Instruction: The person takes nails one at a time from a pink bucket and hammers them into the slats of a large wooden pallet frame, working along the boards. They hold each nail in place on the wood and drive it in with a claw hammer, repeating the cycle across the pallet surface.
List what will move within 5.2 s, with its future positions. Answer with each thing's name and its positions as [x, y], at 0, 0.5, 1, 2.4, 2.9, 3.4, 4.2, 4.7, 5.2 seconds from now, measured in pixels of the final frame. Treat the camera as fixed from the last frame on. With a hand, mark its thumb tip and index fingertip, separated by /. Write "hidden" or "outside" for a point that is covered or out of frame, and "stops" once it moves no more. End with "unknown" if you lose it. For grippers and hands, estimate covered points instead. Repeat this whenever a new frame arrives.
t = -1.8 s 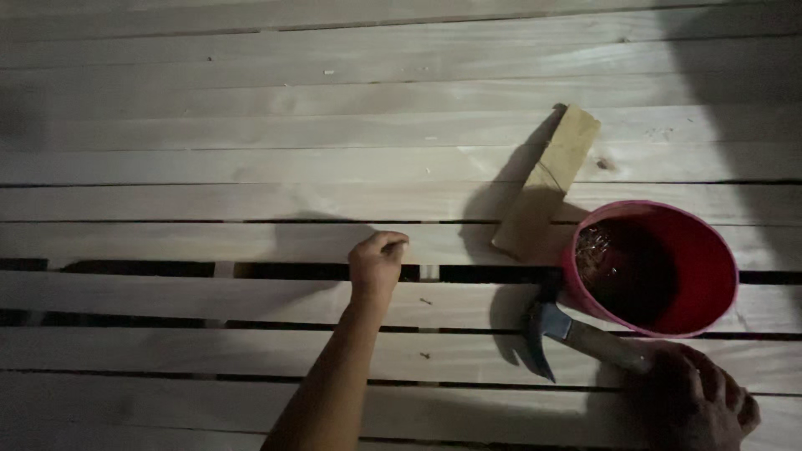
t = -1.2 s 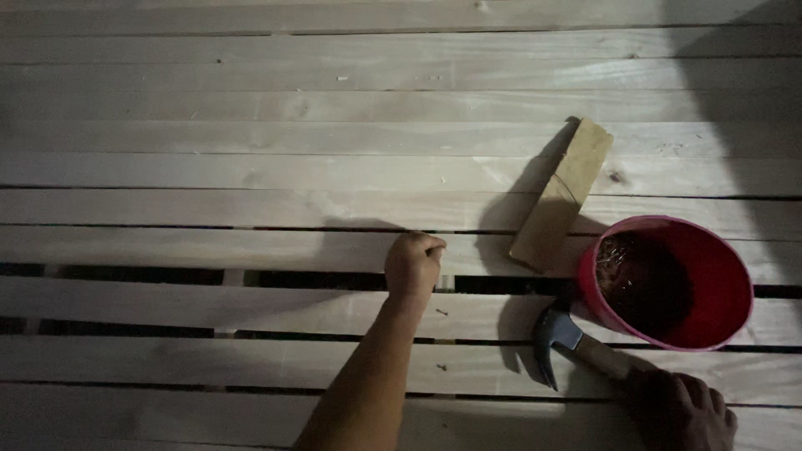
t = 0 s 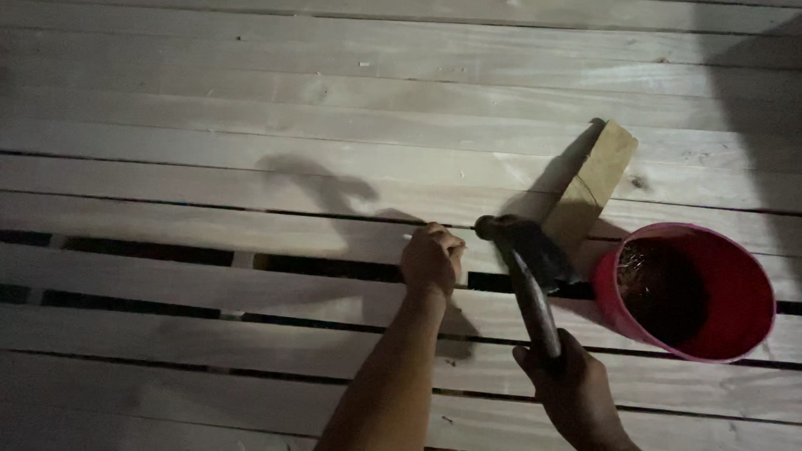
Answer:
claw hammer: [529, 286] [504, 282] [521, 270] [580, 268] [555, 289] [528, 300] stops
short wooden block: [586, 194] [586, 194] [586, 194] [608, 178] [604, 190] stops
left hand: [462, 247]/[458, 246] [461, 243]/[454, 244] [436, 239]/[437, 237] [454, 258]/[460, 242] [432, 248]/[430, 221] [410, 260]/[410, 225] [415, 261]/[412, 222] [430, 252]/[414, 219] [431, 241]/[415, 227]
right hand: [519, 347]/[534, 354] [503, 344]/[524, 351] [516, 338]/[535, 341] [558, 326]/[573, 339] [543, 347]/[563, 354] [521, 355]/[540, 357] [516, 353]/[533, 355] [528, 359]/[539, 353] [526, 362]/[540, 354]

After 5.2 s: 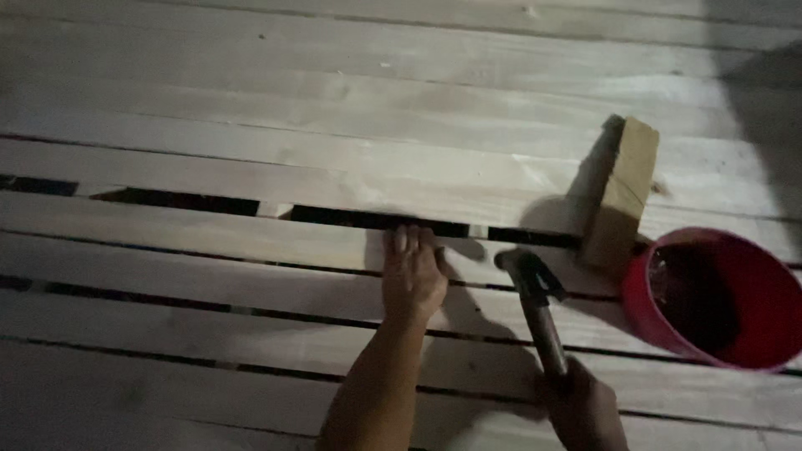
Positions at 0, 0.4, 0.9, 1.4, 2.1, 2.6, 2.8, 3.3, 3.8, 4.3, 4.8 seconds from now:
claw hammer: [539, 309] [566, 287] [549, 281] [527, 295] [545, 296] [670, 333] [648, 287] [666, 314] stops
metal nail: hidden hidden hidden hidden hidden hidden hidden hidden [660, 311] [672, 286] [637, 251]
left hand: [441, 247]/[425, 232] [440, 253]/[430, 241] [444, 252]/[434, 238] [442, 253]/[432, 243] [429, 251]/[418, 231] [618, 262]/[637, 247] [671, 310]/[679, 306] [642, 315]/[639, 318] [652, 304]/[667, 304] [673, 283]/[675, 281] [632, 250]/[630, 232]
right hand: [535, 374]/[548, 367] [529, 365]/[551, 340] [533, 354]/[547, 369] [527, 359]/[542, 364] [531, 359]/[542, 364] [581, 348]/[585, 342] [572, 358]/[579, 345] [628, 421]/[660, 377] [664, 415]/[708, 393] [671, 420]/[723, 386] [687, 423]/[711, 406]

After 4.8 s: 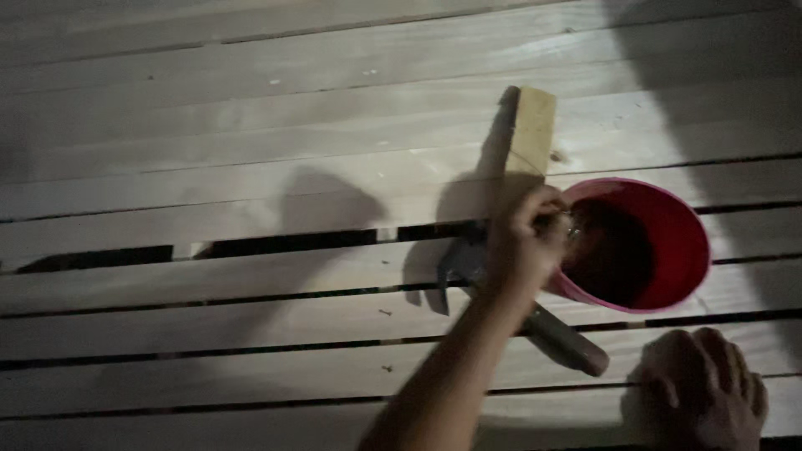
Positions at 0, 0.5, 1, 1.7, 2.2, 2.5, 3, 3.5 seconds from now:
claw hammer: [526, 313] [474, 287] [472, 277] [461, 278] [387, 215] [343, 198] [356, 211] [337, 208]
metal nail: [565, 217] [376, 219] [399, 211] [412, 218] [420, 215] [423, 217] [418, 218] [410, 213]
left hand: [561, 216]/[556, 199] [375, 217]/[374, 209] [400, 213]/[401, 205] [411, 213]/[411, 211] [420, 217]/[418, 218] [421, 219]/[419, 220] [421, 215]/[416, 216] [398, 219]/[399, 203]
right hand: [651, 372]/[672, 351] [559, 346]/[573, 315] [513, 357]/[526, 352] [515, 368]/[532, 349] [480, 324]/[495, 326] [469, 312]/[486, 325] [465, 312]/[487, 321] [461, 303]/[485, 310]

